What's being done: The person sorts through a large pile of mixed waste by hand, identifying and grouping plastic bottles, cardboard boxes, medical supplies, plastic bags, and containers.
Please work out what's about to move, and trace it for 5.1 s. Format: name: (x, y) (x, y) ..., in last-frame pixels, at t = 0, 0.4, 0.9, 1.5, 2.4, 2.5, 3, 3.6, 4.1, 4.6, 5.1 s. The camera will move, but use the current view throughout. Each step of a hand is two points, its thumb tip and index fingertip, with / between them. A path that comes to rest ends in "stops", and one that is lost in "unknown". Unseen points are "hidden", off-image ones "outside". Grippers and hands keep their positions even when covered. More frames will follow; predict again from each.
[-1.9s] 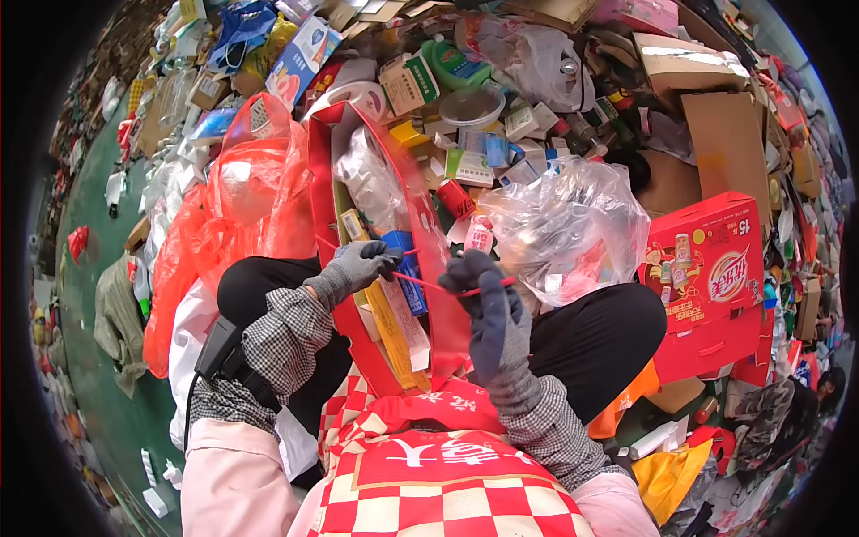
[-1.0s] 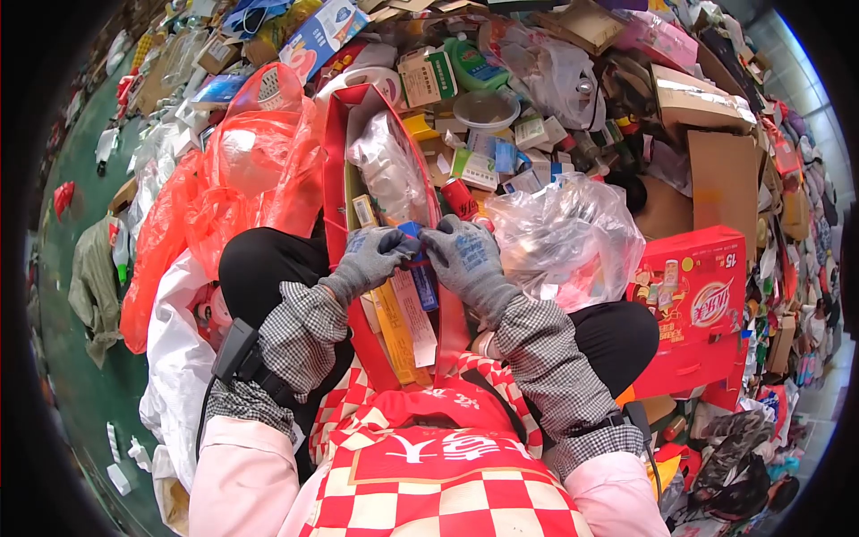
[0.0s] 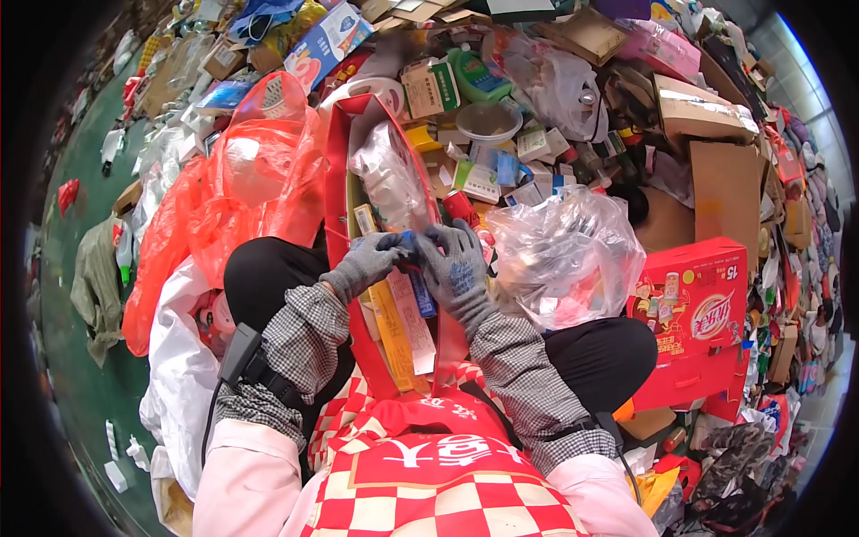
red gift bag filled with cartons: (392, 250) (390, 254) (399, 255) (419, 231) (415, 223) (412, 222) (415, 226) (416, 224) (430, 233) (549, 276) (750, 483)
clear plastic bag with colorful box: (566, 258) (566, 258) (566, 258) (566, 258) (569, 254) (567, 261) (616, 216) (566, 187) (573, 197) stops
left hand: (408, 253)/(408, 254) (386, 212)/(394, 201) (343, 212)/(332, 204) (379, 207)/(357, 178) (368, 212)/(349, 180) (365, 214)/(345, 181) (370, 220)/(352, 189) (371, 219)/(353, 189) (373, 223)/(378, 222) (577, 361)/(573, 344) (687, 536)/(703, 513)
right hand: (427, 260)/(421, 235) (455, 253)/(452, 241) (318, 345)/(299, 322) (442, 294)/(487, 260) (540, 268)/(555, 234) (582, 276)/(585, 267) (685, 172)/(684, 165) (637, 161)/(644, 156) (469, 327)/(466, 310) (507, 364)/(516, 344) (603, 498)/(630, 467)

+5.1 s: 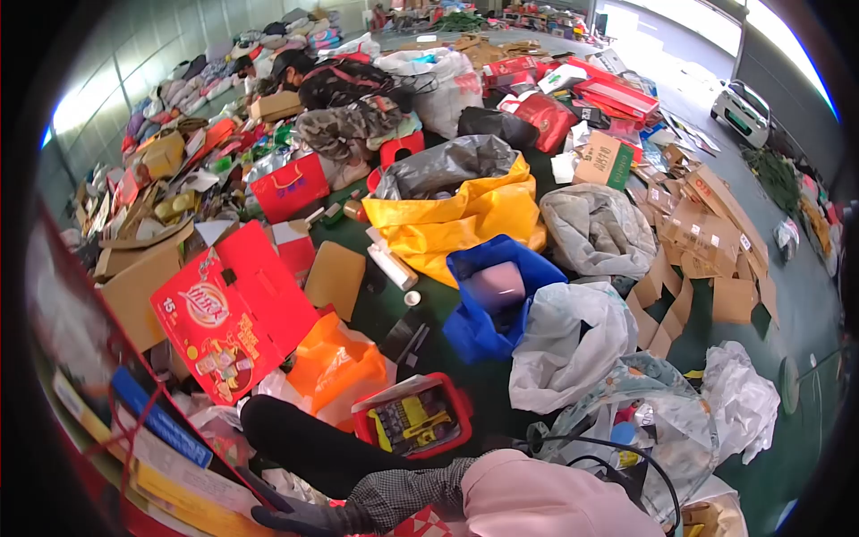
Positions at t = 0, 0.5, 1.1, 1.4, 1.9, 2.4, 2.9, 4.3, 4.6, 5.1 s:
red gift bag filled with cartons: (127, 423) (507, 48) (549, 157) stops
white paper sheet: (396, 391) (396, 391) (396, 391) (396, 391) (359, 376) (407, 403) (318, 363) (366, 405) stops
orange and white tote bag: (336, 372) (336, 372) (336, 372) (336, 372) (336, 372) (336, 372) (336, 372) (336, 372) (328, 391) (189, 425)
left hand: (208, 389)/(204, 355) (211, 54)/(229, 6) (177, 478)/(168, 460) outside/(182, 524) outside outside outside outside outside outside
right hand: (250, 510)/(240, 467) (479, 99)/(513, 90) (428, 332)/(442, 313) (421, 399)/(422, 368) (330, 406)/(324, 388) (381, 402)/(381, 394) (324, 356)/(329, 354) (323, 398)/(316, 375) (292, 388)/(290, 381) (140, 389)/(132, 378)

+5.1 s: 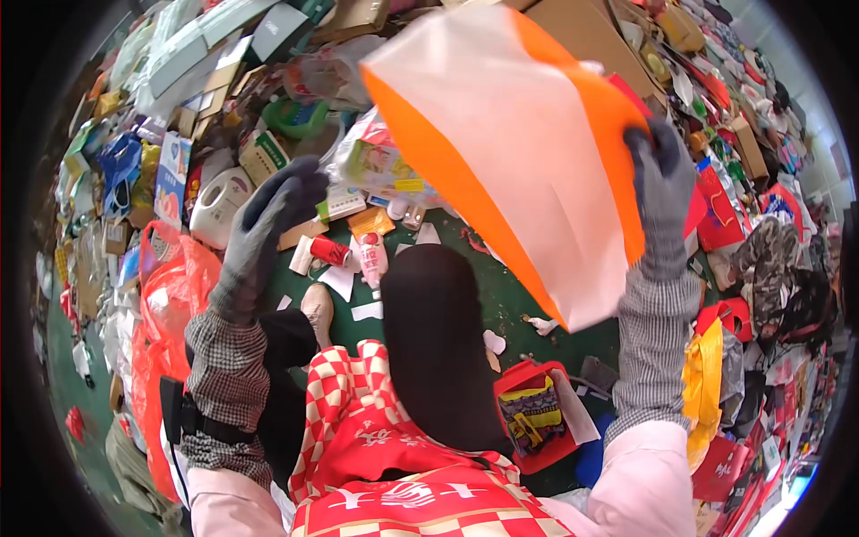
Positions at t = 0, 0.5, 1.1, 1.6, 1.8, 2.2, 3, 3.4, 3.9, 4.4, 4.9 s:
clear plastic bag with colorful box: (376, 158) (376, 158) (376, 158) (376, 158) (376, 158) (402, 135) (440, 225) (433, 239) (442, 248) stops
orange and white tote bag: (510, 161) (320, 183) (339, 268) (313, 272) (301, 261) (303, 264) (360, 270) (272, 210) (296, 188) stops
white pill bottle with green label: hidden hidden hidden hidden hidden hidden (399, 160) (399, 160) (413, 168) (401, 154) (389, 175)
left hand: (286, 182)/(310, 164) (238, 251)/(243, 238) (244, 265)/(232, 256) (202, 284)/(196, 231) (201, 263)/(193, 216) (195, 247)/(203, 217) (344, 298)/(336, 285) (245, 238)/(236, 219) (332, 218)/(334, 203) (390, 182)/(383, 147) (406, 211)/(386, 178)
right hand: (633, 143)/(639, 122) (272, 280)/(262, 244) (308, 294)/(313, 265) (327, 283)/(314, 283) (361, 150)/(355, 145) (360, 184)/(348, 168) (431, 196)/(443, 188) (443, 254)/(437, 242) (404, 189)/(417, 168) (422, 165)/(412, 158) (399, 172)/(405, 176)

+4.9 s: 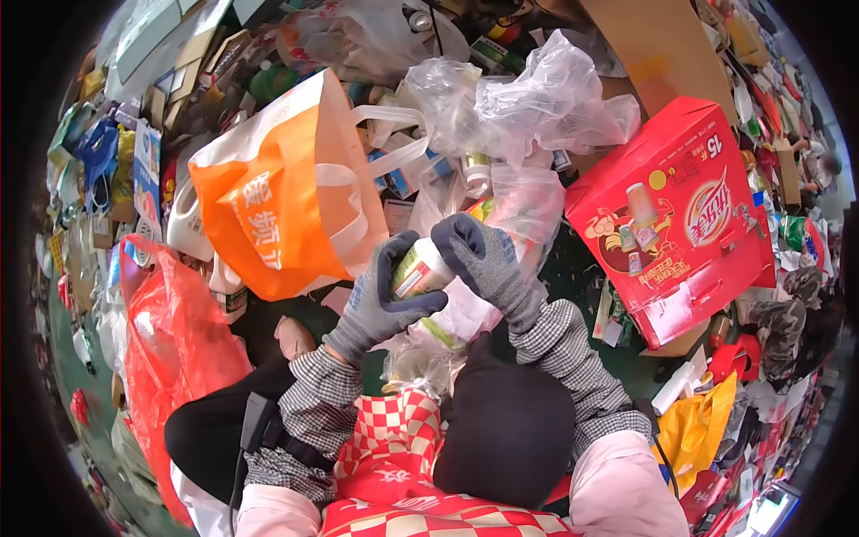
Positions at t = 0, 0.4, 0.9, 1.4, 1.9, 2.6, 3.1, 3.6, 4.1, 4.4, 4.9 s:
white pill bottle with green label: (423, 268) (353, 431) (336, 526) outside (325, 525) (326, 521) (360, 466) (391, 433) (371, 338) (376, 326) (340, 295)
left hand: (443, 303)/(413, 240) (329, 331)/(414, 337) (308, 496)/(353, 421) (361, 515)/(337, 440) (361, 501)/(321, 423) (293, 440)/(358, 443) (353, 427)/(349, 389) (392, 407)/(393, 348) (347, 316)/(400, 320) (353, 320)/(401, 311) (328, 300)/(358, 279)
right hand: (436, 244)/(442, 237) (407, 401)/(366, 329) outside/(359, 504) (371, 513)/(361, 467) (369, 476)/(357, 436) (352, 474)/(328, 419) (375, 409)/(375, 374) (393, 358)/(446, 363) (392, 296)/(386, 269) (419, 195)/(421, 194) (465, 171)/(490, 151)

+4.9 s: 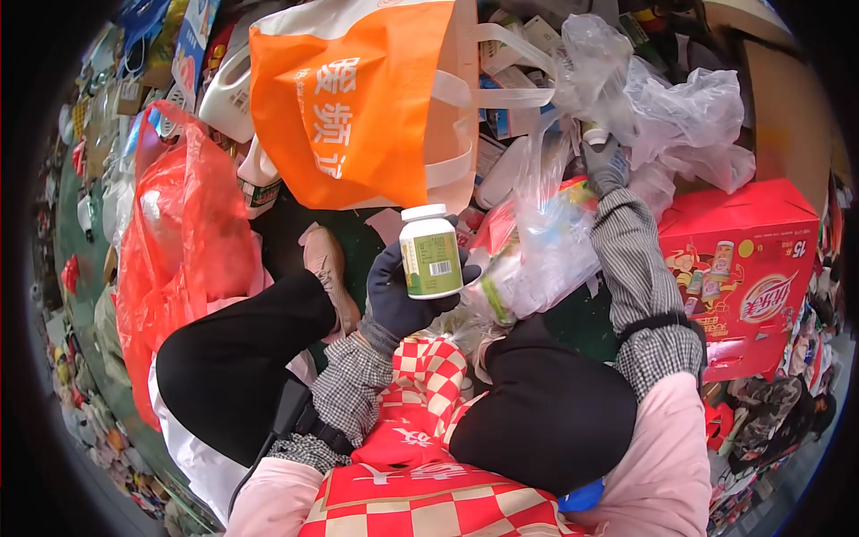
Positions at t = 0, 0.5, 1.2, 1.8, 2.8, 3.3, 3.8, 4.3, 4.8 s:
clear plastic bag with colorful box: (534, 248) (534, 248) (534, 248) (534, 248) (534, 248) (534, 248) (534, 248) (553, 254) (590, 261)
white pill bottle with green label: (431, 251) (434, 275) (350, 457) (345, 431) outside hidden hidden hidden hidden
white pill bottle with green label: (595, 134) (622, 230) (451, 479) (438, 462) outside hidden hidden hidden hidden
left hand: (402, 244)/(447, 229) (391, 269)/(462, 257) (295, 448)/(422, 443) (292, 433)/(373, 403) outside outside/(375, 536) (237, 511)/(238, 508) (526, 325)/(539, 251) (500, 297)/(509, 285)
right hand: (581, 142)/(609, 133) (665, 234)/(650, 197) (439, 439)/(495, 376) (390, 459)/(471, 392) (233, 380)/(238, 327) (284, 290)/(294, 260) (632, 239)/(629, 230) (573, 284)/(570, 284) (642, 296)/(667, 281)

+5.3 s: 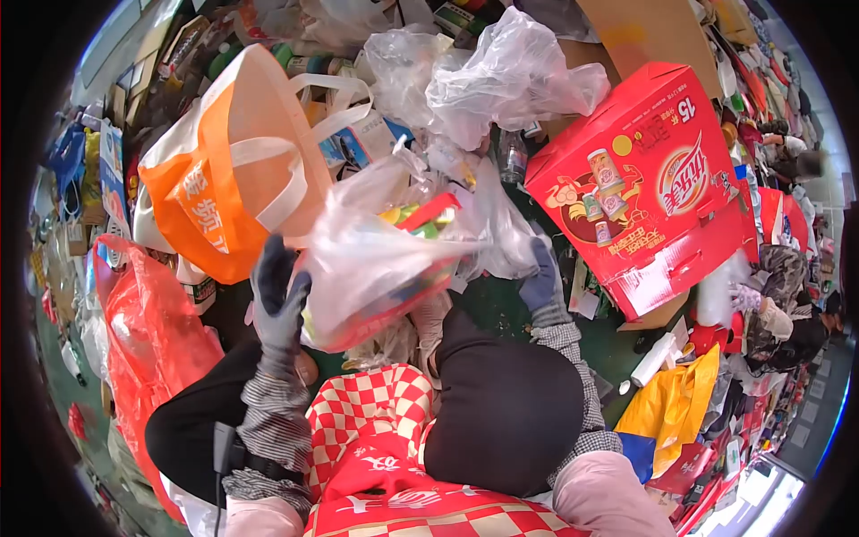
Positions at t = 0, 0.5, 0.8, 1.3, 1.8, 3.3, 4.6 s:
clear plastic bag with colorful box: (383, 262) (387, 256) (375, 177) (384, 264) (383, 270) (409, 273) (334, 418)
small pink and red package: hidden hidden hidden hidden hidden (513, 250) (312, 289)
left hand: (307, 287)/(282, 258) (302, 291)/(323, 279) (267, 212)/(284, 200) (319, 324)/(302, 312) (423, 296)/(431, 269) (357, 296)/(362, 281) (262, 381)/(269, 300)
right hand: (529, 246)/(519, 231) (465, 244)/(463, 235) (499, 176)/(498, 161) (517, 302)/(531, 273) (426, 233)/(436, 209) (570, 274)/(564, 269) (506, 325)/(528, 244)

